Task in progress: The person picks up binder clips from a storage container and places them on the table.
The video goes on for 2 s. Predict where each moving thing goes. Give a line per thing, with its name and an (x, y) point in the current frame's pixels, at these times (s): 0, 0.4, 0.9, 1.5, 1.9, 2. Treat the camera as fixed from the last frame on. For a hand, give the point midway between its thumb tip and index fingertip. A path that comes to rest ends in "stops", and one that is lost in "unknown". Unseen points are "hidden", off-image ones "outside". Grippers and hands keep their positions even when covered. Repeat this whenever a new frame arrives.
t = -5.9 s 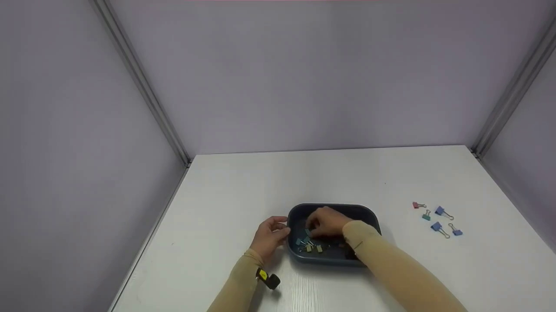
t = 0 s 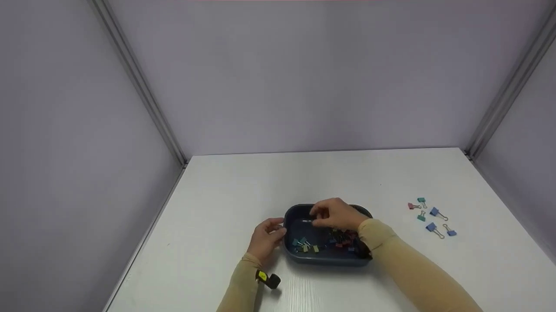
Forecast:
yellow binder clip: (315, 249) (315, 249) (315, 249) (315, 245) (313, 238) (315, 235)

